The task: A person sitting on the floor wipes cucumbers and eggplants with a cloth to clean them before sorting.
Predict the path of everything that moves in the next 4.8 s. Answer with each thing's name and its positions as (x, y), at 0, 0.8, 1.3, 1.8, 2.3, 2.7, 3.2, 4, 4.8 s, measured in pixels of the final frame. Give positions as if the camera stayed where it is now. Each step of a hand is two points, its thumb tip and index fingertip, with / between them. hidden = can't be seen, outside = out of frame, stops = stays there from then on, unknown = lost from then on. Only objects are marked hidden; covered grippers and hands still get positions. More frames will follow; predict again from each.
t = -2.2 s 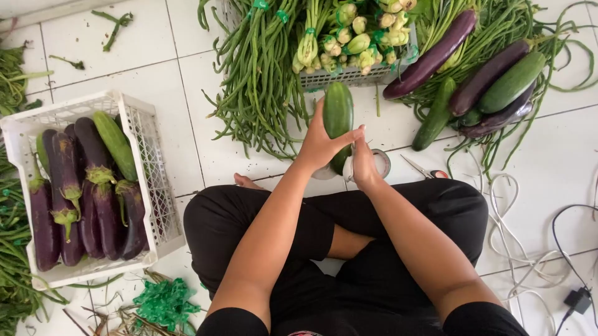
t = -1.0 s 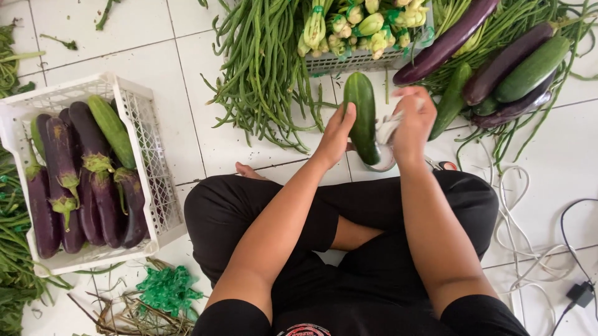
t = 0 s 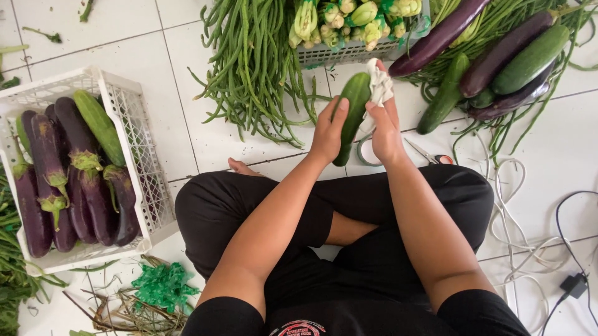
green cucumber: (351, 114) (333, 102) (335, 96) (345, 102) (336, 95) (341, 97) (366, 128) (388, 129) (355, 87)
white cloth: (378, 87) (367, 118) (371, 116) (370, 111) (367, 110) (389, 103) (377, 87) (428, 87) (330, 106)
left hand: (344, 101)/(354, 96) (351, 112)/(340, 94) (349, 113)/(333, 85) (358, 122)/(350, 97) (351, 111)/(337, 89) (362, 109)/(341, 91) (378, 143)/(369, 111) (383, 153)/(383, 112) (337, 104)/(361, 98)
right hand: (363, 101)/(374, 68) (383, 116)/(384, 84) (389, 100)/(388, 103) (376, 118)/(375, 86) (386, 104)/(385, 104) (420, 88)/(418, 90) (378, 131)/(385, 128) (444, 78)/(435, 74) (313, 143)/(313, 120)

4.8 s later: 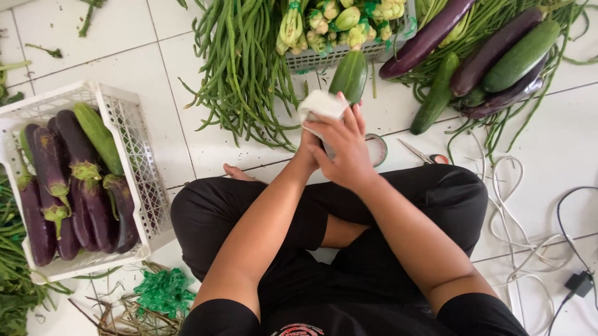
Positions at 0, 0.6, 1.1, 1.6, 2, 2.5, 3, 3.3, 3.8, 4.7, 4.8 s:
green cucumber: (347, 89) (359, 132) (353, 111) (313, 95) (326, 95) (376, 132) (357, 134) (366, 129) (374, 126) (371, 127) (353, 112)
white cloth: (320, 108) (382, 116) (395, 81) (420, 88) (424, 94) (391, 99) (348, 129) (376, 103) (404, 90) (408, 94) (392, 92)
left hand: (329, 106)/(353, 99) (351, 121)/(364, 113) (348, 127)/(343, 94) (304, 112)/(295, 83) (316, 114)/(308, 84) (371, 151)/(367, 128) (374, 146)/(354, 93) (377, 146)/(350, 91) (376, 147)/(363, 105) (372, 148)/(358, 107) (364, 133)/(345, 96)
right hand: (306, 146)/(304, 123) (391, 83)/(379, 89) (376, 114)/(393, 90) (461, 86)/(431, 77) (453, 90)/(451, 79) (416, 103)/(420, 68) (375, 122)/(367, 118) (407, 107)/(399, 103) (420, 83)/(425, 92) (423, 80)/(420, 85) (394, 91)/(394, 91)

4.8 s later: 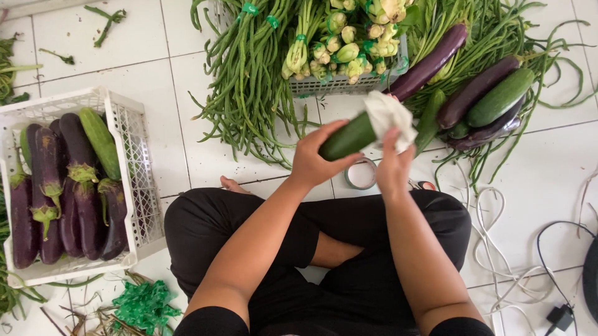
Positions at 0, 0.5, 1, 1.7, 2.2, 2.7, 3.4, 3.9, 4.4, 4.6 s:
green cucumber: (353, 135) (334, 126) (372, 143) (336, 124) (352, 130) (328, 120) (346, 124) (346, 121) (355, 132) (339, 122)
white cloth: (391, 119) (362, 122) (399, 121) (351, 147) (351, 154) (335, 156) (358, 143) (359, 143) (377, 127) (355, 143)
left hand: (363, 157)/(347, 120) (354, 158)/(327, 108) (374, 166)/(361, 128) (331, 134)/(333, 118) (334, 145)/(350, 123) (321, 128)/(331, 113) (336, 131)/(346, 121) (356, 135)/(344, 107) (355, 149)/(351, 121) (334, 136)/(337, 112)
right hand: (392, 119)/(392, 118) (353, 174)/(360, 150) (431, 135)/(392, 111) (338, 148)/(353, 136) (354, 157)/(353, 144) (323, 167)/(325, 156) (348, 141)/(349, 141) (341, 149)/(350, 136) (362, 131)/(373, 124) (338, 148)/(340, 138)

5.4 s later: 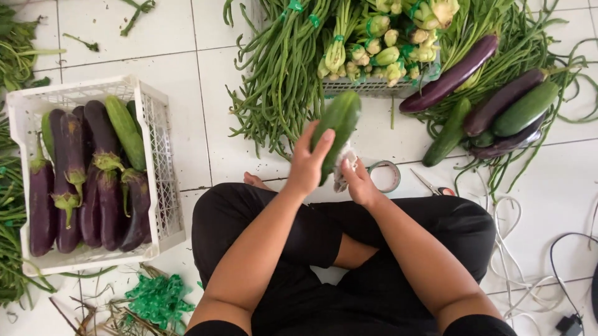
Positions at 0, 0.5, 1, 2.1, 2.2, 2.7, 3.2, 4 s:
green cucumber: (336, 131) (331, 123) (336, 127) (366, 139) (366, 140) (363, 149) (374, 150) (330, 122)
white cloth: (345, 165) (352, 153) (390, 127) (391, 122) (391, 126) (392, 127) (410, 130) (345, 173)
left hand: (338, 130)/(342, 120) (326, 125)/(331, 116) (337, 129)/(339, 122) (370, 154)/(364, 139) (369, 154)/(362, 139) (377, 162)/(364, 144) (379, 166)/(367, 142) (335, 141)/(326, 111)
right hand: (342, 161)/(336, 162) (332, 163)/(344, 180) (375, 127)/(381, 125) (378, 137)/(381, 126) (377, 143)/(386, 126) (388, 145)/(408, 112) (411, 132)/(397, 111) (323, 178)/(328, 150)

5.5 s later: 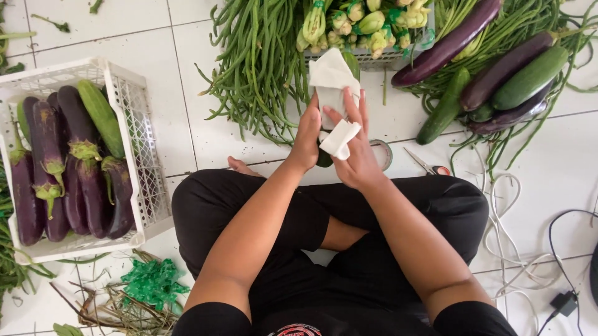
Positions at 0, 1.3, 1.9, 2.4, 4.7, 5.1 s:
green cucumber: (338, 105) (354, 148) (353, 137) (355, 132) (334, 96) (356, 129)
white cloth: (335, 101) (389, 104) (361, 122) (393, 98) (351, 104) (394, 99)
left hand: (314, 112)/(325, 82) (351, 126)/(369, 120) (353, 130)/(361, 114) (365, 140)/(364, 106) (341, 106)/(348, 92) (363, 133)/(371, 119)
right hand: (330, 148)/(325, 108) (378, 110)/(372, 101) (357, 131)/(351, 124) (390, 92)/(391, 81) (345, 133)/(362, 96) (390, 102)/(393, 82)

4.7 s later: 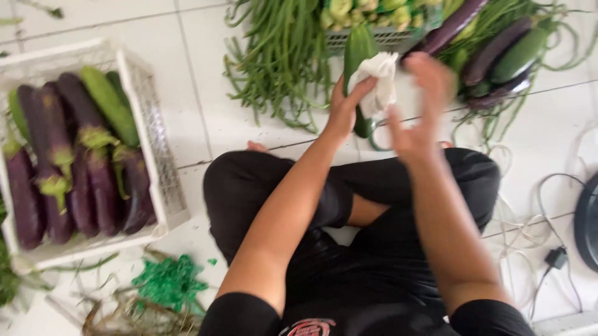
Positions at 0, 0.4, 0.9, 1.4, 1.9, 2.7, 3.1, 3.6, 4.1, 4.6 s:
green cucumber: (359, 75) (382, 106) (358, 93) (394, 110) (382, 102) (382, 108) (346, 117) (351, 82) (375, 114) (339, 76)
white cloth: (376, 82) (420, 75) (375, 84) (429, 75) (409, 73) (400, 72) (383, 64) (344, 84) (395, 72) (328, 81)
left hand: (369, 83)/(370, 71) (391, 109)/(393, 97) (372, 88)/(365, 80) (387, 123)/(386, 99) (385, 118)/(379, 85) (384, 125)/(379, 92) (353, 112)/(362, 92) (339, 93)/(342, 81) (374, 112)/(371, 93) (335, 84)/(337, 76)
right hand: (387, 106)/(408, 67) (421, 77)/(416, 61) (372, 98)/(366, 99) (423, 84)/(425, 84) (411, 83)/(419, 74) (411, 83)/(410, 65) (369, 103)/(367, 78) (356, 111)/(357, 80) (414, 87)/(430, 58) (345, 115)/(346, 87)

